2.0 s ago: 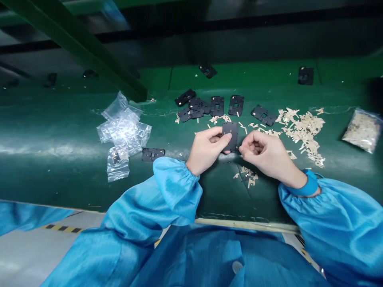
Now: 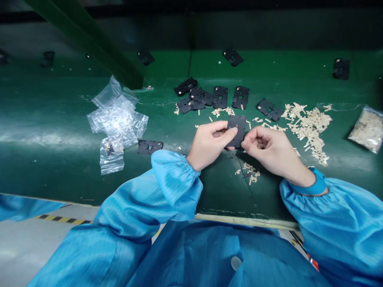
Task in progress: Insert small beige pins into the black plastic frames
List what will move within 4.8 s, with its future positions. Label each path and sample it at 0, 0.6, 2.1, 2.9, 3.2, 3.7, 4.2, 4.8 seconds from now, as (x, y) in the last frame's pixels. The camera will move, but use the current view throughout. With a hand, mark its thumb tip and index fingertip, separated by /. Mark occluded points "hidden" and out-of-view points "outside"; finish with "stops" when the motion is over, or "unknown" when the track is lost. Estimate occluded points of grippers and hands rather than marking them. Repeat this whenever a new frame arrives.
black plastic frame: (236, 132) (236, 132) (233, 126) (236, 129) (237, 130) (238, 131) (231, 123) (237, 129)
small beige pin: (241, 144) (242, 145) (245, 139) (245, 143) (246, 138) (246, 143) (246, 135) (256, 132)
left hand: (241, 130)/(240, 133) (242, 130)/(241, 132) (237, 125)/(236, 127) (240, 126)/(238, 129) (240, 127)/(239, 131) (242, 128)/(238, 135) (237, 122)/(232, 124) (242, 128)/(224, 128)
right hand: (240, 146)/(247, 148) (240, 147)/(247, 148) (245, 138)/(248, 142) (245, 141)/(249, 146) (248, 138)/(247, 146) (246, 146)/(249, 142) (251, 135)/(249, 137) (260, 125)/(258, 139)

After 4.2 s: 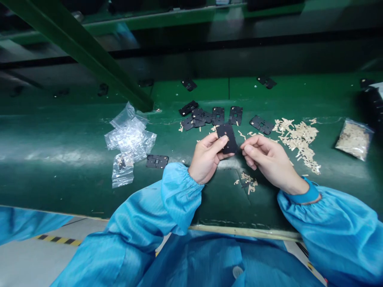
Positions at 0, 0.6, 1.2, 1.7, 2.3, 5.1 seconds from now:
black plastic frame: (227, 139) (230, 143) (232, 144) (232, 145) (231, 143) (299, 85)
small beige pin: (241, 148) (248, 145) (251, 147) (250, 147) hidden hidden
left hand: (231, 138)/(228, 139) (235, 142)/(222, 142) stops
right hand: (244, 148)/(243, 150) (251, 140)/(251, 151) (251, 143)/(257, 150) (250, 146)/(257, 153) (250, 139)/(252, 150) (247, 133)/(243, 135)

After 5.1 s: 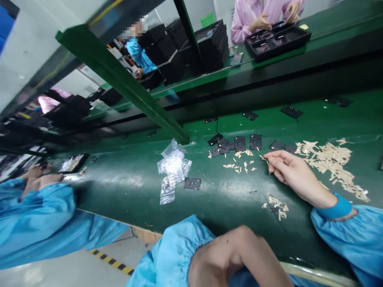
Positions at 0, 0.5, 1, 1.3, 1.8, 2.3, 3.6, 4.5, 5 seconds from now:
small beige pin: hidden hidden hidden hidden (275, 198) (258, 170) (258, 172) (260, 169) (257, 172)
right hand: (267, 156)/(264, 157) (269, 156)/(266, 158) (268, 165)/(268, 168) (276, 197)/(275, 197) (279, 196)/(281, 200) (262, 168)/(264, 169) (259, 174)/(261, 175) stops

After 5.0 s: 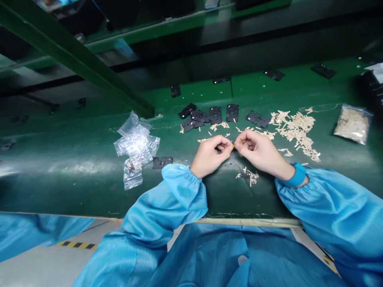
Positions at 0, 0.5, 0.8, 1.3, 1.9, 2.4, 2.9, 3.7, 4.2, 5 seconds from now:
black plastic frame: (221, 79) (221, 79) (221, 79) (221, 79) (221, 79) (249, 71) (244, 81) (221, 141) stops
left hand: (232, 147)/(231, 148) (230, 147)/(232, 148) (230, 147)/(231, 148) (230, 149)/(230, 141) (228, 143)/(228, 138) (238, 79)/(241, 73) (240, 89)/(240, 86) (227, 141)/(219, 136) (226, 143)/(220, 136) (225, 144)/(220, 137)
right hand: (238, 146)/(239, 146) (237, 148)/(234, 147) (244, 140)/(242, 143) (240, 142)/(239, 147) (239, 147)/(244, 151) (244, 137)/(244, 139) (245, 134)/(246, 137) (238, 146)/(241, 146) (237, 153)/(239, 154) (236, 154)/(238, 155)

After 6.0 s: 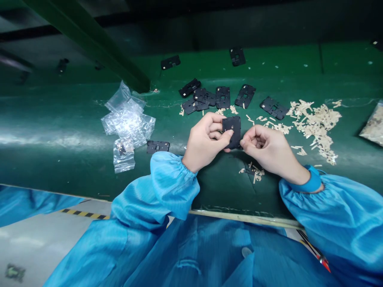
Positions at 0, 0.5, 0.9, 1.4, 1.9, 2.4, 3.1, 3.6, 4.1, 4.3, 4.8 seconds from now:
small beige pin: (240, 143) (240, 143) (240, 134) (240, 142) (244, 141) (244, 142) hidden hidden hidden hidden hidden
right hand: (241, 145)/(245, 147) (239, 144)/(246, 146) (243, 133)/(244, 137) (239, 140)/(243, 140) (243, 138)/(248, 142) (244, 139)/(248, 145) (244, 143)/(248, 149) (245, 141)/(249, 151) (246, 140)/(248, 149) (245, 141)/(248, 149) (237, 149)/(241, 153)

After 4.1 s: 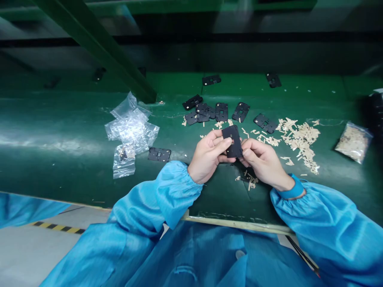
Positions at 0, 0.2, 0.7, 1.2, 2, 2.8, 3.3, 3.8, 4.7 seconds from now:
black plastic frame: (232, 141) (232, 140) (231, 140) (229, 141) (262, 90) (297, 80) stops
black plastic frame: (211, 80) (211, 80) (211, 80) (211, 80) (211, 80) (240, 79) (241, 103) (242, 143) (230, 149)
left hand: (235, 138)/(230, 135) (234, 138)/(230, 134) (232, 138)/(226, 136) (235, 139)/(225, 136) (226, 133)/(225, 135) (240, 83)/(236, 74) unknown
right hand: (242, 150)/(244, 158) (241, 151)/(244, 158) (234, 157)/(237, 162) (243, 145)/(245, 153) (252, 115)/(251, 122) (240, 130)/(241, 132) (239, 133)/(245, 132) (242, 131)/(244, 133) (257, 173)/(257, 170)

